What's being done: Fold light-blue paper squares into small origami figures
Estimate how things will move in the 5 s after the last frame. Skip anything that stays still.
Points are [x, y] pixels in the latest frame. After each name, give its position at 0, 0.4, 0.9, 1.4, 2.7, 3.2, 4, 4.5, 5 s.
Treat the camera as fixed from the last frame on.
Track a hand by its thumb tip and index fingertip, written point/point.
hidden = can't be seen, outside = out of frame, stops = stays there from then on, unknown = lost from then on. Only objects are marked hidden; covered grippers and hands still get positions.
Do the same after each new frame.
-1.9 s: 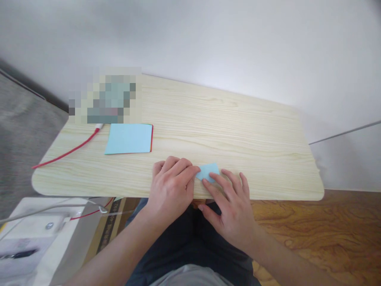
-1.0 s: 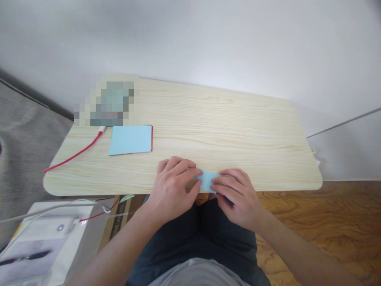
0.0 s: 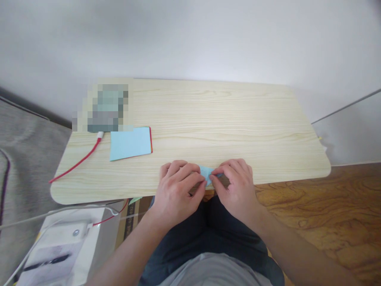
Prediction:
folded light-blue paper: [207, 175] [208, 172] [209, 173] [210, 173] [212, 175] [212, 176] [208, 168] [210, 154] [203, 110]
left hand: [204, 182]/[205, 183] [204, 182]/[209, 177] [204, 184]/[209, 176] [203, 185]/[209, 176] [205, 185]/[211, 179] [204, 186]/[212, 180] [201, 174]/[204, 164] [200, 158]/[211, 152] [200, 105]/[198, 110]
right hand: [214, 176]/[215, 176] [214, 177]/[215, 178] [213, 179]/[214, 177] [213, 181]/[216, 176] [223, 181]/[222, 180] [223, 185]/[221, 179] [216, 177]/[216, 178] [211, 162]/[211, 139] [196, 114]/[202, 113]

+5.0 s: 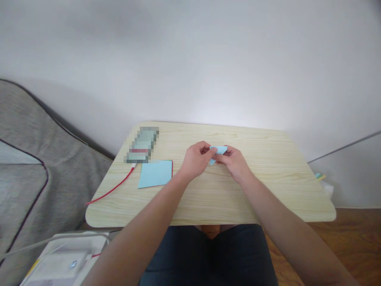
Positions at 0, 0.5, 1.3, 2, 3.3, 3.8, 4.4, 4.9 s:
left hand: [216, 149]/[213, 151] [213, 148]/[211, 149] [215, 150]/[212, 149] [213, 149]/[212, 149] [217, 152]/[213, 148] [215, 150]/[212, 148] [213, 149]/[210, 144] [215, 150]/[214, 152]
right hand: [212, 156]/[216, 153] [217, 151]/[215, 148] [217, 161]/[216, 152] [215, 159]/[216, 150] [217, 153]/[217, 151] [219, 150]/[219, 150] [218, 150]/[217, 147] [216, 153]/[216, 154]

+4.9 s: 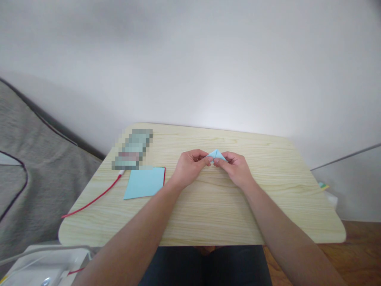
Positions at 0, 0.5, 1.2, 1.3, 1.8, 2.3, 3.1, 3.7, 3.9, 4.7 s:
left hand: [214, 158]/[213, 160] [212, 157]/[208, 164] [214, 159]/[210, 165] [214, 158]/[211, 164] [210, 154]/[204, 164] [212, 157]/[209, 147] [213, 160]/[212, 158] stops
right hand: [215, 161]/[214, 162] [218, 157]/[217, 160] [216, 160]/[215, 165] [216, 160]/[216, 167] [222, 153]/[219, 163] [222, 153]/[220, 161] [217, 160]/[218, 157] [220, 160]/[219, 157] [220, 158]/[219, 157] [219, 157]/[218, 153]

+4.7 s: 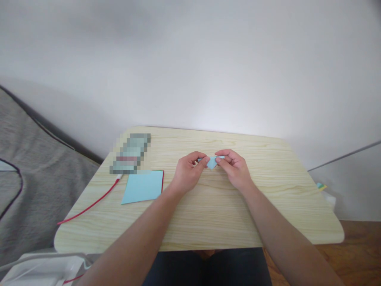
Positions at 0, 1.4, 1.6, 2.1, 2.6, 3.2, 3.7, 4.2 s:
folded light-blue paper: [212, 162] [212, 163] [213, 164] [212, 163] [210, 163] [206, 154] stops
left hand: [209, 159]/[209, 161] [209, 159]/[208, 165] [210, 160]/[210, 165] [207, 157]/[206, 163] [206, 156]/[205, 158] [207, 159]/[207, 158] [206, 158]/[207, 160] [202, 157]/[204, 153]

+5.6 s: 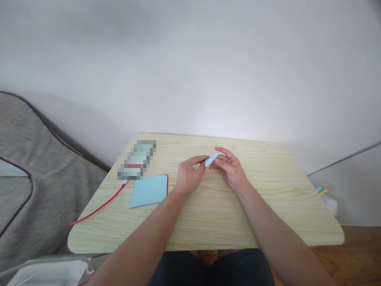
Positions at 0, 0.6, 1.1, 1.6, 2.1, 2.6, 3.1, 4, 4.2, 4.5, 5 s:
folded light-blue paper: [211, 160] [212, 162] [211, 161] [209, 163] [211, 164] [212, 165] [215, 167] [216, 167] [214, 165] [210, 164] [210, 162]
left hand: [206, 164]/[209, 157] [207, 163]/[210, 158] [210, 164]/[209, 159] [210, 166]/[207, 158] [213, 167]/[209, 159] [214, 168]/[211, 161] [210, 164]/[213, 159] [211, 163]/[213, 161] [208, 161]/[210, 161] [207, 159]/[207, 159] [210, 162]/[207, 155]
right hand: [216, 161]/[216, 149] [216, 164]/[216, 150] [214, 165]/[215, 153] [212, 166]/[214, 152] [212, 165]/[212, 154] [211, 164]/[212, 159] [213, 165]/[215, 166] [213, 163]/[212, 160] [213, 163]/[213, 158] [216, 161]/[213, 166] [212, 161]/[212, 166]

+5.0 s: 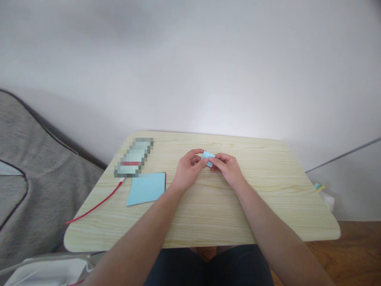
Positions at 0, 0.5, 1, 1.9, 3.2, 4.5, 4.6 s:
left hand: [209, 160]/[205, 152] [207, 158]/[205, 157] [209, 161]/[206, 159] [211, 163]/[209, 161] [210, 163]/[207, 167] [208, 162]/[206, 163] [208, 163]/[206, 163]

